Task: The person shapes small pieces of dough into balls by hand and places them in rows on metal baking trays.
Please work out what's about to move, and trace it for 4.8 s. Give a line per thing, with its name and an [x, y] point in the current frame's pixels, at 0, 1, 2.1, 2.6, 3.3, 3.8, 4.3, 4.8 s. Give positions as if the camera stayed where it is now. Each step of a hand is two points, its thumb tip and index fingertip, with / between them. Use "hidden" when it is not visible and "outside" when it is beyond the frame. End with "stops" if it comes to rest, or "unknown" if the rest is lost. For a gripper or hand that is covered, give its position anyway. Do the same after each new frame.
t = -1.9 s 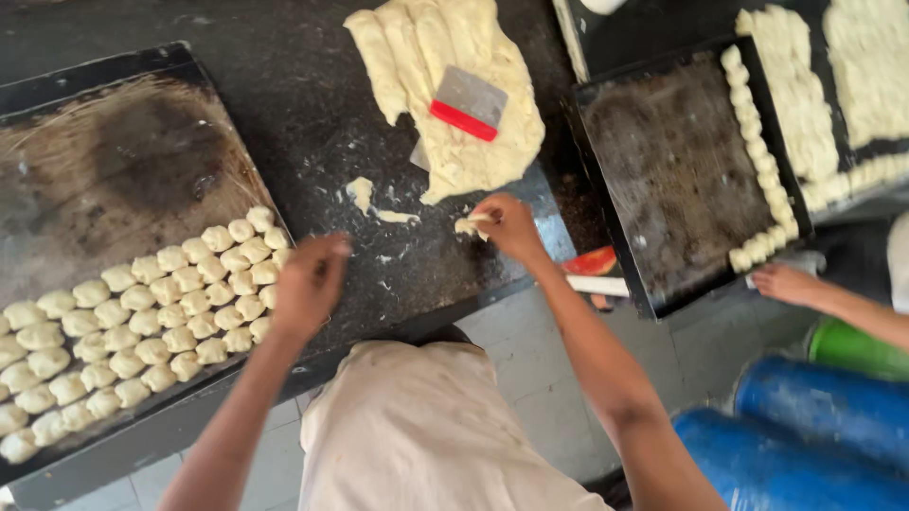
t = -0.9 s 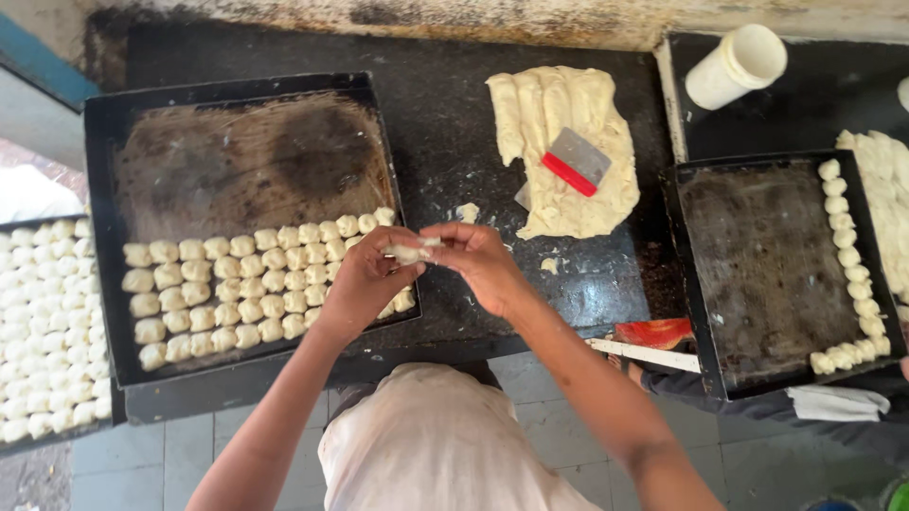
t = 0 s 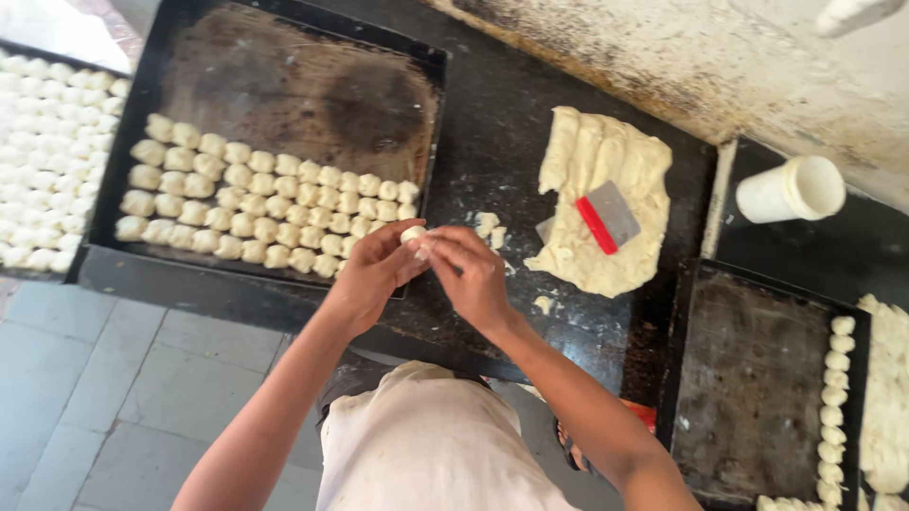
red-handled metal dough scraper: [608, 217] [608, 217] [608, 217] [608, 217] [608, 217] [526, 244] [541, 275] [580, 306]
small dough piece: [413, 236] [184, 153] hidden [164, 107] stops
long dough strip: [558, 149] [558, 149] hidden [536, 342] [528, 293] [523, 287] hidden hidden
small dough piece: hidden hidden hidden hidden hidden hidden [472, 279] [486, 263]
left hand: [408, 244]/[418, 228] [65, 185]/[16, 142] [474, 277]/[482, 271] [525, 340]/[537, 327] [466, 274]/[478, 261] [448, 287]/[461, 279] [461, 278]/[469, 270] [480, 269]/[485, 249]
right hand: [429, 258]/[426, 243] [162, 166]/[150, 140] unknown

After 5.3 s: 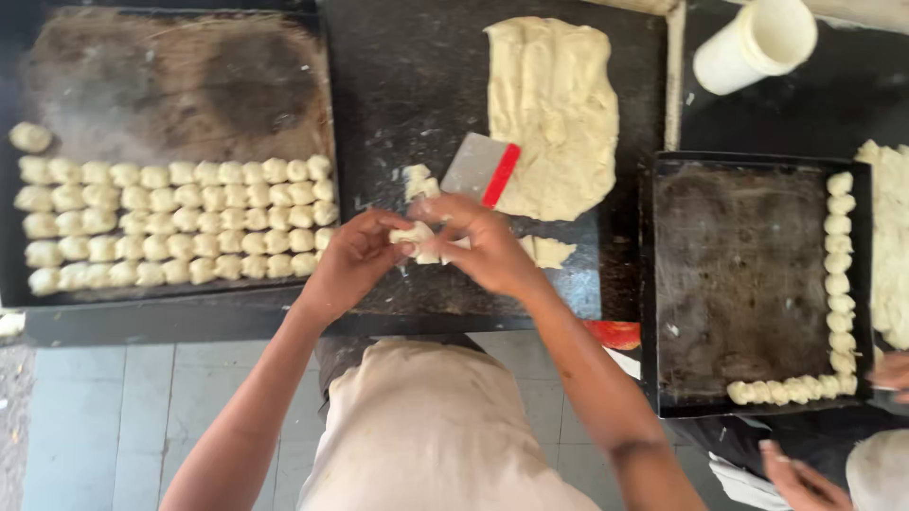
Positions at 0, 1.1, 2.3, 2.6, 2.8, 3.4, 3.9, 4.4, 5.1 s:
small dough piece: [412, 236] [104, 166] [2, 123] stops
small dough piece: [428, 254] [428, 254] [428, 254] [428, 254] [423, 229] [306, 211] [272, 207] [138, 187] hidden
left hand: [400, 246]/[402, 226] [111, 181]/[127, 151] [15, 164]/[23, 149] [24, 149]/[5, 127] [226, 215]/[235, 189] [287, 219]/[300, 193] [235, 212]/[231, 195] [103, 198]/[105, 170] outside/[2, 94]
right hand: [451, 227]/[460, 192] [238, 214]/[248, 197] [21, 123]/[4, 91] [294, 231]/[288, 205] [398, 231]/[396, 211] [302, 223]/[293, 198] [290, 232]/[294, 220] [122, 216]/[80, 196] [94, 130]/[92, 116]

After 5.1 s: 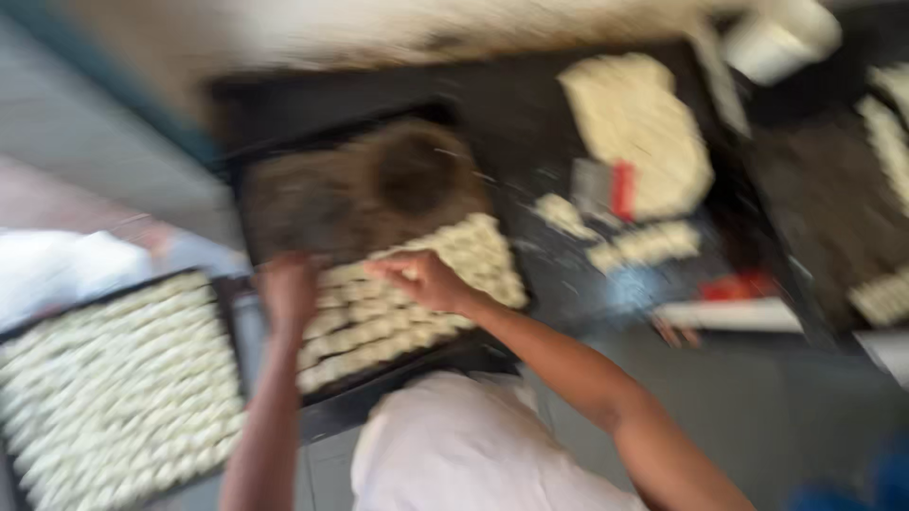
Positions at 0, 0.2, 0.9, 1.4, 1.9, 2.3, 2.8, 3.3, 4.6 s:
small dough piece: [605, 257] [605, 257] [624, 262] [650, 255] [667, 281] [554, 304] [419, 278] [343, 264] [387, 276]
small dough piece: [632, 248] [632, 248] [632, 248] [632, 248] [632, 248] [632, 248] [632, 248] [632, 248] [597, 299]
left hand: [312, 283]/[312, 262] [325, 287]/[308, 267] [555, 278]/[554, 262] [595, 273]/[585, 257] [577, 294]/[581, 278] [505, 313]/[502, 292] [351, 311]/[334, 282] [351, 279]/[349, 255] [548, 314]/[539, 301]
right hand: [399, 277]/[387, 266] [542, 273]/[540, 259] [586, 272]/[576, 265] [635, 294]/[630, 268] [606, 280]/[599, 252] [538, 322]/[529, 306] [400, 309]/[388, 290] [556, 303]/[549, 293] [617, 376]/[604, 370]

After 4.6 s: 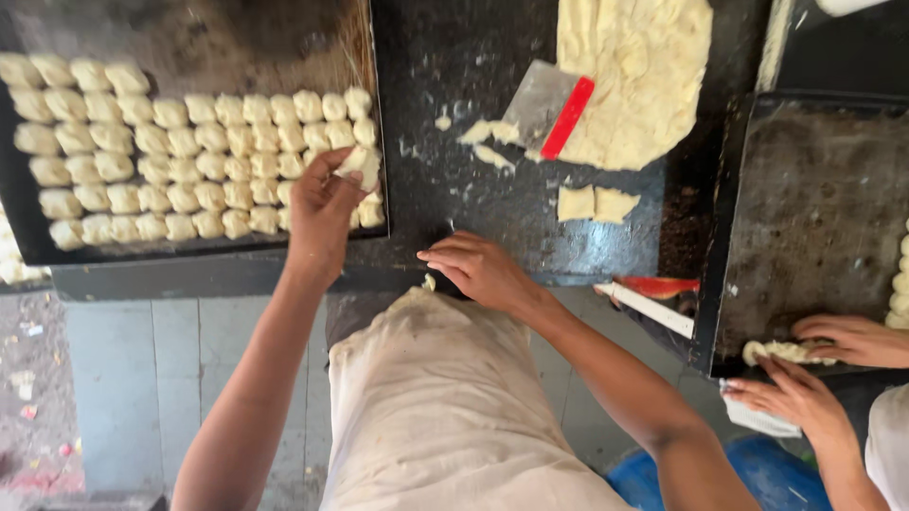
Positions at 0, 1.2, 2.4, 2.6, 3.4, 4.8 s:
small dough piece: [358, 166] [397, 178] hidden hidden [163, 66] [163, 66]
small dough piece: [575, 203] [575, 203] [575, 203] [575, 203] [448, 144] [196, 71]
left hand: [359, 175]/[358, 154] [377, 193]/[381, 168] [134, 56]/[149, 38] [156, 44]/[148, 11] [429, 168]/[451, 138] [88, 89]/[61, 47]
right hand: [437, 268]/[424, 258] [413, 197]/[408, 176] [195, 21]/[191, 4] [463, 152]/[468, 125] [460, 158]/[467, 111] [160, 96]/[117, 56]

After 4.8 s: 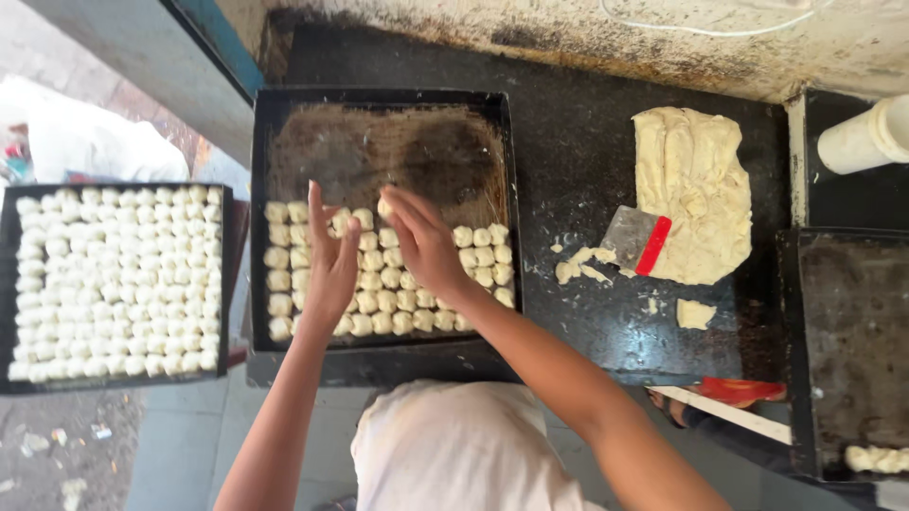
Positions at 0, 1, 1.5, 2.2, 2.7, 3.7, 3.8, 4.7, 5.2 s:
small dough piece: [695, 315] [640, 306] [676, 322] [669, 281] [602, 285] [495, 269] [484, 269] [442, 219] [424, 197]
small lump of dough scraps: hidden hidden hidden hidden hidden [606, 253] [606, 253] [606, 253] [639, 262]
left hand: [350, 226]/[329, 197] [633, 325]/[639, 294] [640, 316]/[649, 300] [641, 300]/[658, 287] [596, 281]/[592, 273] [482, 265]/[491, 247] [473, 270]/[484, 249] [419, 203]/[426, 185] [604, 276]/[627, 237]
right hand: [393, 232]/[378, 207] [625, 312]/[654, 289] [693, 329]/[702, 306] [654, 296]/[656, 274] [621, 305]/[620, 275] [518, 290]/[518, 278] [492, 273]/[487, 260] [561, 278]/[555, 264] [616, 263]/[619, 247]

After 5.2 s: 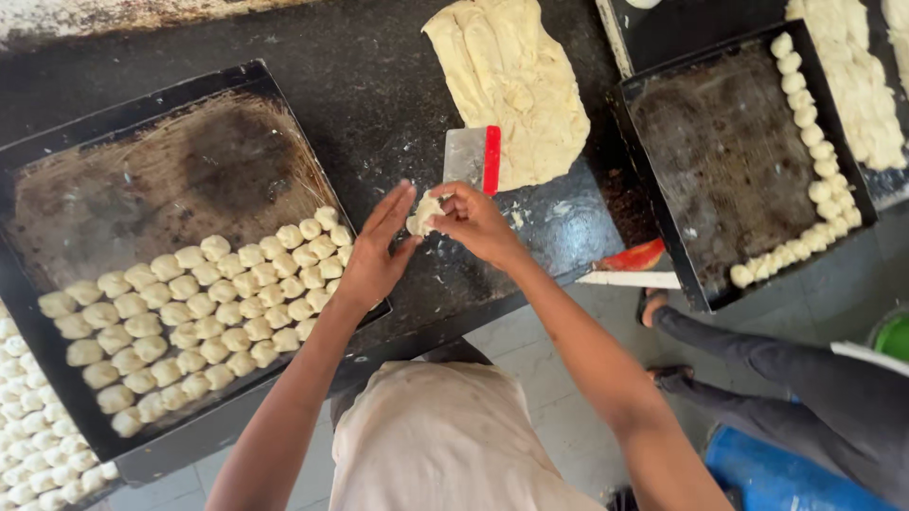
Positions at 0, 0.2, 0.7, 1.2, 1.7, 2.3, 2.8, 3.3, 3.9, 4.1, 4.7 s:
red-handled metal dough scraper: [472, 159] [472, 159] [472, 159] [472, 159] [472, 159] [472, 159] [472, 159] [484, 112] [583, 89] stops
small lump of dough scraps: [425, 214] [435, 201] [393, 215] [389, 243] [280, 289] [127, 260] [206, 240] [239, 235] [287, 228] stops
small bunch of dough scraps: hidden hidden hidden hidden [444, 195] [444, 195] [444, 195] [444, 195] [444, 195] [427, 219] [423, 221]
left hand: [416, 239]/[411, 193] [424, 224]/[418, 197] [393, 223]/[387, 199] [395, 261]/[390, 233] [314, 271]/[311, 241] [169, 271]/[122, 241] [237, 238]/[230, 219] [479, 184]/[475, 149] [433, 244]/[433, 216] [439, 242]/[434, 216] [427, 222]/[421, 211]
right hand: [432, 217]/[429, 199] [434, 218]/[427, 202] [403, 219]/[387, 200] [401, 249]/[380, 221] [340, 286]/[318, 282] [216, 259]/[193, 234] [446, 200]/[427, 162] [507, 168]/[488, 156] [491, 218]/[476, 203] [475, 212]/[467, 211] [459, 216]/[448, 208]

